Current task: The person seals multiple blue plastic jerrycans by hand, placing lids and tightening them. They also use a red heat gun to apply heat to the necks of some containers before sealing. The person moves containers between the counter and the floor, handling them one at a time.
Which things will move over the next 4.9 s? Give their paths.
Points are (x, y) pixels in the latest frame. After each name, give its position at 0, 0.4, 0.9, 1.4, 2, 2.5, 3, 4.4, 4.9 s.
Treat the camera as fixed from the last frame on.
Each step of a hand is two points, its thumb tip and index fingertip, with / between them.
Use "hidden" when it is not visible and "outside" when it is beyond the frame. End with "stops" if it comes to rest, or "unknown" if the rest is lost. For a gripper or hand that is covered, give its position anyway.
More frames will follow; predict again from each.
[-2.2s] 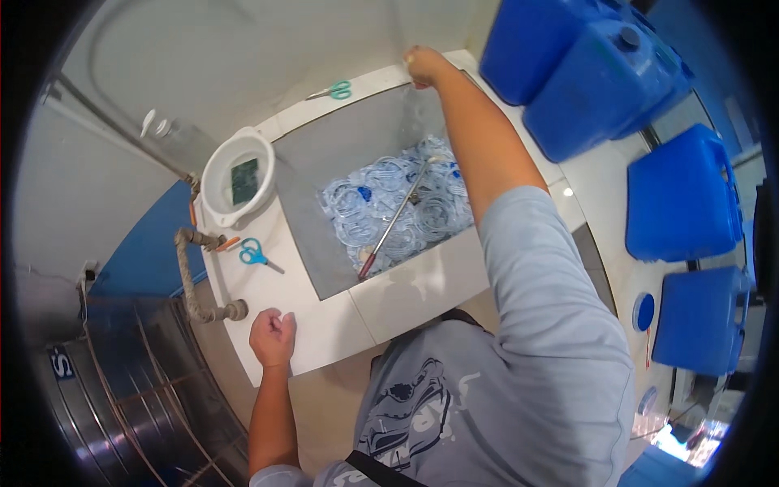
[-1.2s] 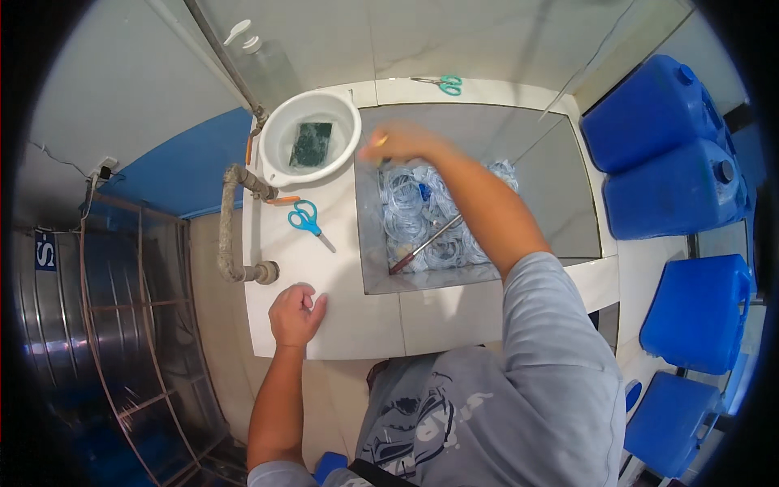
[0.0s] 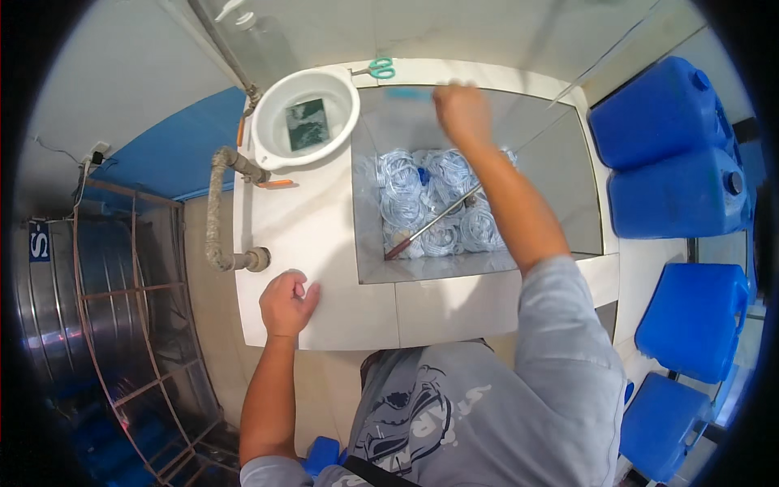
yellow sponge: (472, 82) (509, 96) (335, 204) (303, 223) stops
blue scissors: (411, 94) (416, 67) stops
left hand: (315, 286)/(302, 283) (309, 286)/(297, 285) (294, 277)/(290, 273) (296, 257)/(293, 254) (303, 219)/(285, 216) (461, 393)/(474, 374) (597, 428)/(609, 420) (709, 411)/(710, 403) (589, 405)/(608, 384)
right hand: (442, 101)/(441, 100) (498, 88)/(497, 100) (337, 224)/(336, 202) (378, 262)/(393, 223) (370, 467)/(366, 466) (451, 455)/(456, 451) (573, 459)/(587, 457) (669, 422)/(662, 402) (586, 447)/(594, 439)

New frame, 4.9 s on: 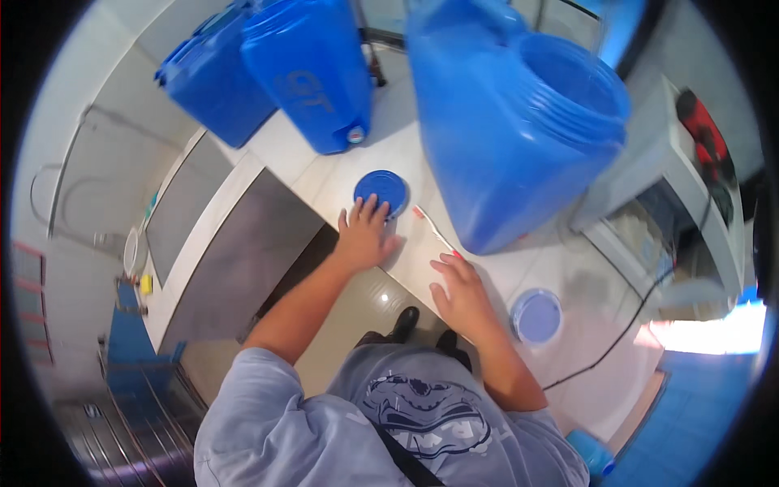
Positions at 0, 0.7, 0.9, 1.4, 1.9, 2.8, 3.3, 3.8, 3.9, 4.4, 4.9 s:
red and white toothbrush: (435, 230) (424, 208) (309, 185) (237, 148) (249, 95) (284, 150) (280, 147) (280, 149) (280, 148) (237, 165) (166, 290)
left hand: (395, 242)/(382, 203) (297, 258)/(293, 241) (267, 293)/(263, 286) (231, 309)/(232, 303) (160, 146)/(159, 140) (166, 70)/(166, 64) (167, 65)/(162, 71) (168, 69)/(168, 72) (167, 65)/(170, 68) (201, 218)/(208, 212) (252, 369)/(257, 375)
right hand: (439, 285)/(442, 266) (430, 230)/(430, 213) (323, 203)/(322, 190) (246, 156)/(249, 147) (244, 105)/(251, 101) (290, 164)/(299, 156) (282, 168)/(299, 155) (280, 171)/(299, 159) (279, 171)/(299, 159) (252, 175)/(256, 174) (180, 288)/(177, 277)

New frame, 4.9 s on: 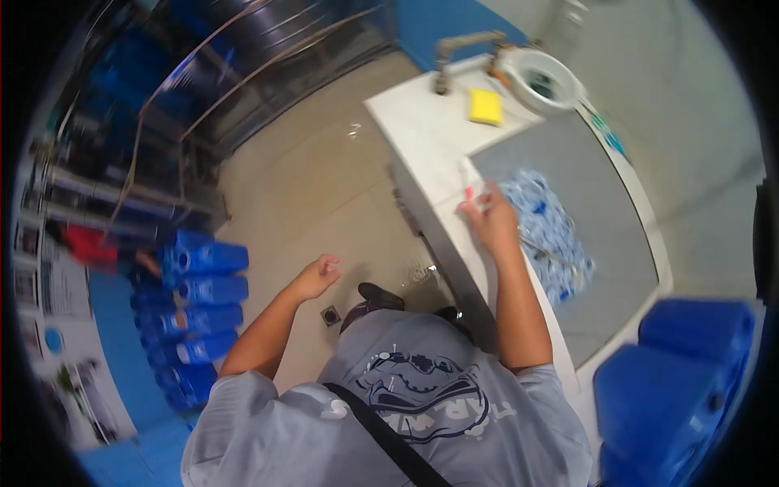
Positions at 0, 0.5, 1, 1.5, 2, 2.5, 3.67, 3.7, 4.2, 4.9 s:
red and white toothbrush: (467, 185) (444, 156) stops
blue lidded jerrycan with label and red tap: hidden (163, 351) (163, 351) (163, 351) (163, 351) (163, 351) (163, 358) (164, 357) (162, 348) (196, 424)
left hand: (339, 274)/(335, 264) (289, 375)/(287, 377) (302, 376)/(297, 373) (281, 397)/(289, 398) (335, 390)/(341, 387) (256, 446)/(263, 449) (232, 463)/(241, 466) (232, 464)/(241, 466) (241, 451)/(251, 451) (271, 338)/(286, 332)
right hand: (465, 209)/(486, 192) (397, 190)/(401, 172) (365, 210)/(373, 209) (256, 202)/(261, 200) (226, 273)/(230, 271) (216, 288)/(219, 281) (172, 355)/(169, 346) (172, 354)/(170, 344) (162, 340)/(162, 330) (183, 418)/(184, 425)

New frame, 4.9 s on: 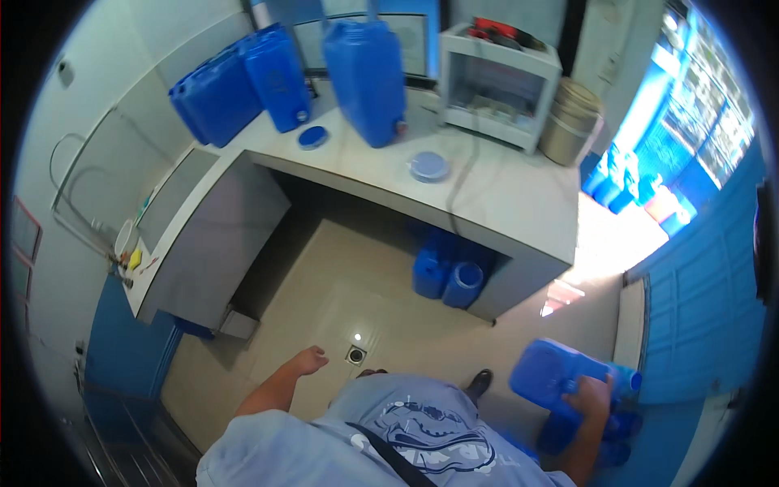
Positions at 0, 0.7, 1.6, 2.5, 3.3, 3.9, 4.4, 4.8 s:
blue lidded jerrycan with label and red tap: (562, 379) (196, 191) (230, 110) stops
left hand: (330, 361)/(322, 353) (195, 205)/(181, 184) (197, 79)/(200, 74) (195, 94)/(181, 83) (353, 115)/(358, 117) (356, 103)/(366, 103) (359, 104)/(354, 99) (362, 108)/(363, 109)
right hand: (564, 398)/(580, 388) (203, 209)/(202, 193) (437, 125)/(445, 120) (533, 119)/(535, 123) (360, 116)/(367, 118) (363, 109)/(363, 114) (370, 105)/(372, 109) (366, 110)/(370, 113)

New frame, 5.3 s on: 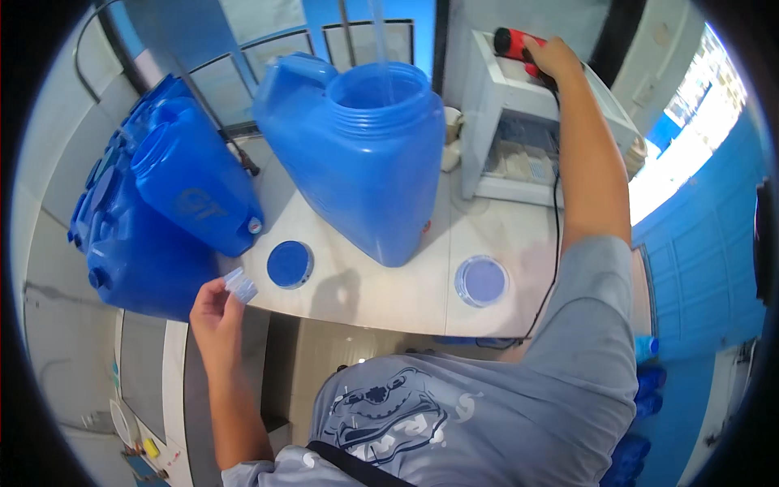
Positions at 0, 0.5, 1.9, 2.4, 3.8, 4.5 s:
blue lidded jerrycan with label and red tap: (148, 256) (148, 256) (148, 256) (148, 256) (147, 265) (133, 271)
printed plastic shrink seal: (240, 286) (115, 316) (103, 267) (108, 275) hidden hidden
red and black heat gun: (521, 47) (546, 22) (204, 287) (189, 284) (520, 72) (535, 80)
left hand: (234, 293)/(231, 279) (113, 326)/(110, 323) (113, 278)/(90, 246) (121, 291)/(89, 259) (106, 283)/(95, 276) (83, 265)/(83, 245)
right hand: (523, 38)/(543, 51) (546, 37)/(552, 51) (224, 361)/(215, 312) (207, 353)/(193, 324) (526, 92)/(538, 81) (641, 231)/(653, 205)

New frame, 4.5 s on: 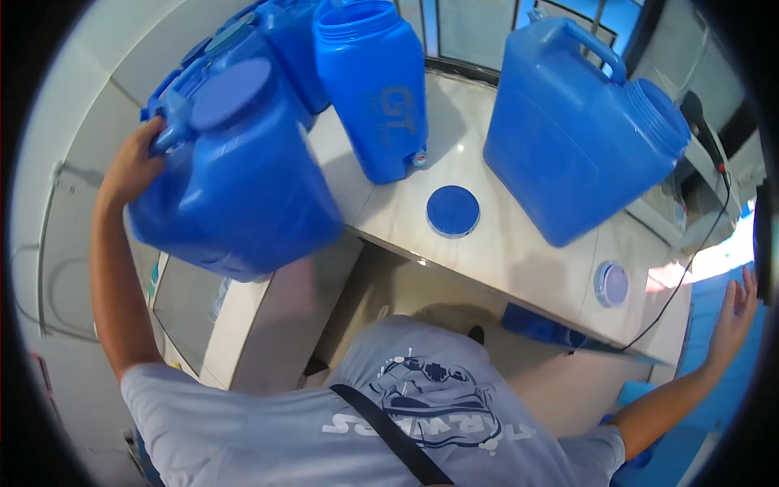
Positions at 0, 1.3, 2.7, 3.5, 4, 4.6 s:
printed plastic shrink seal: hidden hidden (594, 264) (347, 282) (299, 251) (312, 242)
red and black heat gun: (702, 131) hidden hidden (682, 88) (754, 269) (478, 273)
left hand: (159, 158)/(167, 132) (130, 186)/(122, 158) (580, 251)/(582, 235) (345, 289)/(339, 284) (294, 256)/(291, 260) (324, 249)/(298, 247)
right hand: (735, 286)/(746, 270) (663, 200)/(663, 192) (605, 277)/(598, 269) (682, 105)/(691, 108) unknown

